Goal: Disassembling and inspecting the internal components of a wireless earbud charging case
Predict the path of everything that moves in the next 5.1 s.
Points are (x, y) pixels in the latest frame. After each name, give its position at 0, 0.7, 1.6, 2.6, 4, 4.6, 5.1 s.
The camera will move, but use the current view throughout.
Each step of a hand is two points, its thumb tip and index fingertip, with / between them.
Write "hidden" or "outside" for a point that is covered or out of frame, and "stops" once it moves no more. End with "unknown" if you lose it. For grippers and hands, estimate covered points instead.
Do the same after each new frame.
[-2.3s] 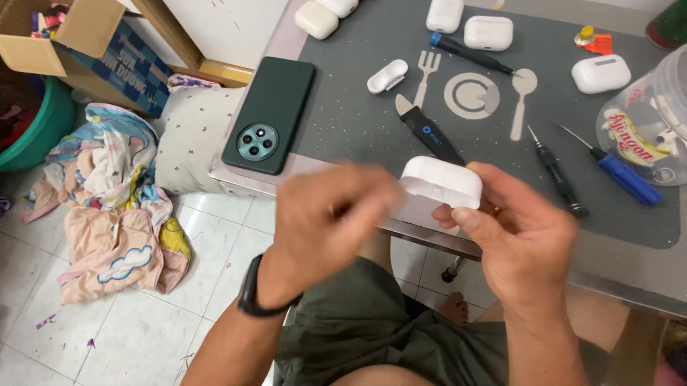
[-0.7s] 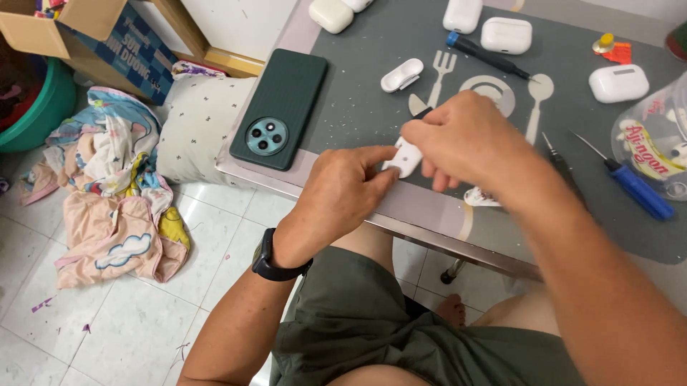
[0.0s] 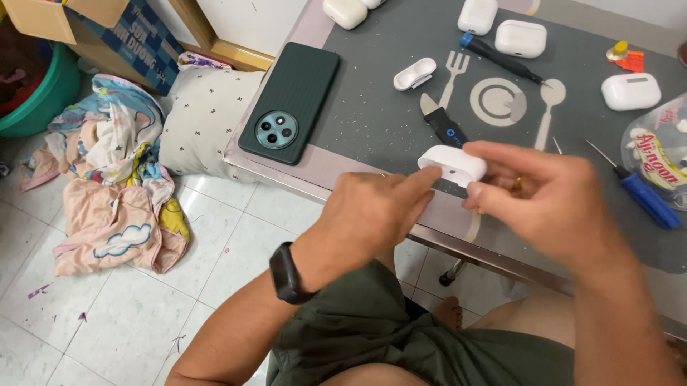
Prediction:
white earbud case outer shell: (452, 165) (467, 151) (446, 175) (447, 188) (462, 209) stops
left hand: (423, 190)/(434, 173) (410, 169)/(422, 157) (418, 184)/(435, 181) (424, 203)/(444, 196) (447, 217)/(459, 207) (451, 216)/(458, 203) (453, 221)/(465, 211)
right hand: (471, 194)/(469, 153) (476, 184)/(491, 144) (456, 213)/(472, 171) (457, 219)/(469, 178) (486, 232)/(480, 189) stops

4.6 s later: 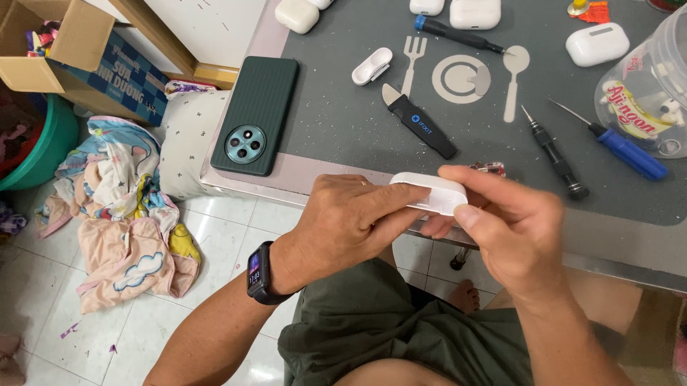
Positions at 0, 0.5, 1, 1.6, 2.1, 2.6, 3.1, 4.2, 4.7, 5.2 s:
white earbud case outer shell: (429, 193) (431, 194) (446, 191) (404, 141) (363, 111) (344, 98) (364, 100) (434, 127) (425, 118) (416, 113)
earbud case inner assembly with circuit board: (488, 168) (488, 168) (488, 168) (488, 168) (488, 168) (488, 168) (477, 165) (474, 162) (514, 138) (508, 116)
left hand: (417, 204)/(420, 191) (419, 209)/(427, 198) (415, 221)/(418, 196) (379, 156)/(375, 123) (350, 130)/(340, 106) (322, 108)/(324, 93) (338, 110)/(343, 93) (412, 143)/(415, 119) (408, 139)/(406, 115) (401, 136)/(397, 114)
right hand: (459, 212)/(446, 172) (460, 216)/(451, 173) (475, 216)/(464, 172) (515, 265)/(478, 252) (552, 192)/(560, 180) (494, 197)/(509, 156) (487, 180)/(493, 172) (496, 169)/(479, 163) (514, 176)/(532, 142) (564, 153)/(567, 146)

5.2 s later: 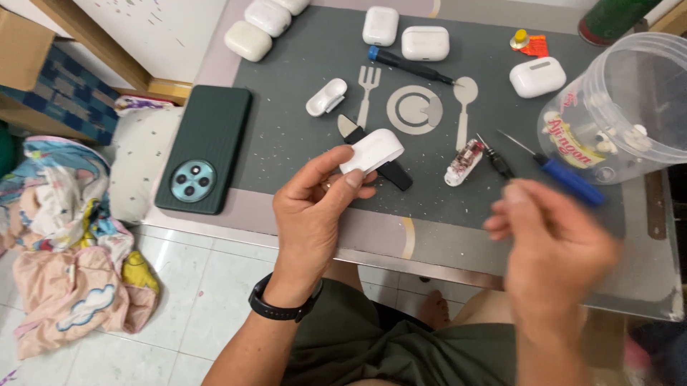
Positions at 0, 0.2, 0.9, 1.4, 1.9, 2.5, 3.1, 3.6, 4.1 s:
earbud case inner assembly with circuit board: (464, 163) (464, 163) (464, 163) (444, 163) (449, 155) (430, 197) (399, 179) (384, 176) (373, 178)
left hand: (357, 175)/(352, 153) (360, 177)/(355, 152) (355, 178)/(350, 152) (350, 171)/(347, 151) (349, 168)/(349, 147) (340, 163)/(348, 146) (342, 159)/(337, 136) (347, 161)/(339, 135) (351, 165)/(340, 139)
right hand: (514, 188)/(516, 181) (506, 189)/(523, 174) (447, 201)/(487, 151) (441, 183)/(466, 162) (455, 156)/(471, 150) (449, 189)/(451, 163) (424, 163)/(419, 159) (416, 154)/(407, 156) (402, 153)/(397, 157)

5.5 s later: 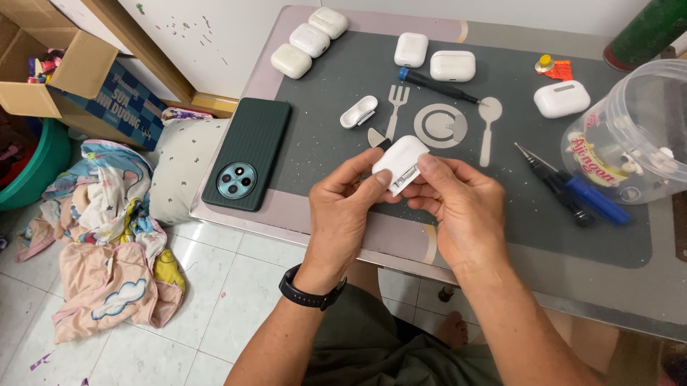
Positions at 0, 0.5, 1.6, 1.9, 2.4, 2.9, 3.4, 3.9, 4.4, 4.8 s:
white earbud case outer shell: (399, 161) (403, 161) (413, 183) (416, 184) (449, 216) (471, 219) (467, 225) (468, 224) (466, 225) (472, 222)
earbud case inner assembly with circuit board: (406, 179) (411, 177) (413, 182) (417, 182) (437, 200) (456, 218) (451, 224) (453, 222) (451, 224) (457, 220)
left hand: (389, 176)/(379, 151) (408, 192)/(383, 155) (387, 174)/(400, 166) (387, 172)/(402, 173) (437, 221)/(434, 190) (457, 223)/(452, 187) (455, 226)/(451, 194) (454, 223)/(454, 192) (445, 221)/(472, 206) (444, 194)/(438, 170)
right hand: (425, 158)/(422, 163) (429, 156)/(427, 163) (438, 170)/(413, 163) (425, 199)/(412, 171) (456, 201)/(447, 200) (485, 214)/(474, 184) (480, 217)/(470, 188) (482, 217)/(467, 191) (477, 216)/(464, 192) (486, 214)/(473, 187)

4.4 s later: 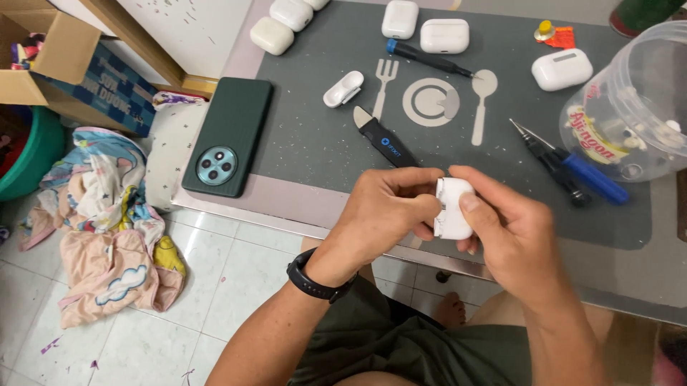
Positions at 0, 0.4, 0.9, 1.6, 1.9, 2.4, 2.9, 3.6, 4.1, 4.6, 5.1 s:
white earbud case outer shell: (455, 208) (462, 205) (468, 200) (472, 204) (473, 203) (475, 203) (470, 204) (472, 206) (472, 206) (473, 206) (522, 224)
earbud case inner assembly with circuit board: (439, 207) (446, 203) (451, 196) (455, 201) (455, 200) (457, 199) (454, 200) (454, 199) (455, 200) (455, 199) hidden
white earbud case lid: (343, 89) (343, 89) (357, 86) (429, 187) (432, 186) (444, 196) (444, 196) (444, 193) (443, 193) (446, 193) (491, 214)
left hand: (432, 205)/(461, 188) (431, 176)/(427, 150) (360, 87)/(347, 99) (426, 197)/(435, 177) (414, 197)/(427, 179) (444, 212)/(440, 166) (448, 209)/(441, 162) (455, 203)/(456, 180) (454, 202)/(457, 197) (455, 200)/(461, 199) (496, 230)/(503, 215)
right hand: (467, 198)/(455, 173) (476, 196)/(464, 167) (481, 197)/(476, 163) (487, 197)/(475, 166) (486, 198)/(477, 165) (486, 198)/(477, 165) (477, 201)/(474, 168) (478, 205)/(474, 173) (480, 205)/(475, 174) (472, 215)/(471, 168) (543, 173)/(503, 195)

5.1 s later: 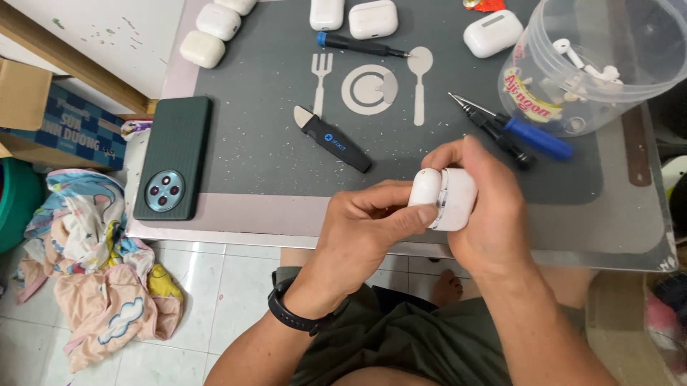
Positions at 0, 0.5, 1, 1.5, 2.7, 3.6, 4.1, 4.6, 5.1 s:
white earbud case outer shell: (458, 199) (460, 203) (466, 201) (467, 210) (474, 214) (431, 214) (401, 210) stops
white earbud case lid: (425, 195) (438, 189) (442, 194) (448, 198) (452, 201) (442, 194) (406, 191) stops
left hand: (431, 210)/(439, 193) (436, 204)/(438, 178) (446, 216)/(446, 179) (464, 240)/(455, 211) (459, 230)/(463, 222) (439, 233)/(443, 168) (405, 221)/(403, 174) (396, 210)/(401, 170) (399, 221)/(399, 172)
right hand: (469, 145)/(437, 173) (456, 147)/(443, 167) (483, 135)/(450, 161) (501, 139)/(439, 125) (506, 144)/(463, 161) (464, 155)/(418, 143) (409, 232)/(409, 159) (431, 210)/(413, 156) (423, 201)/(433, 193)

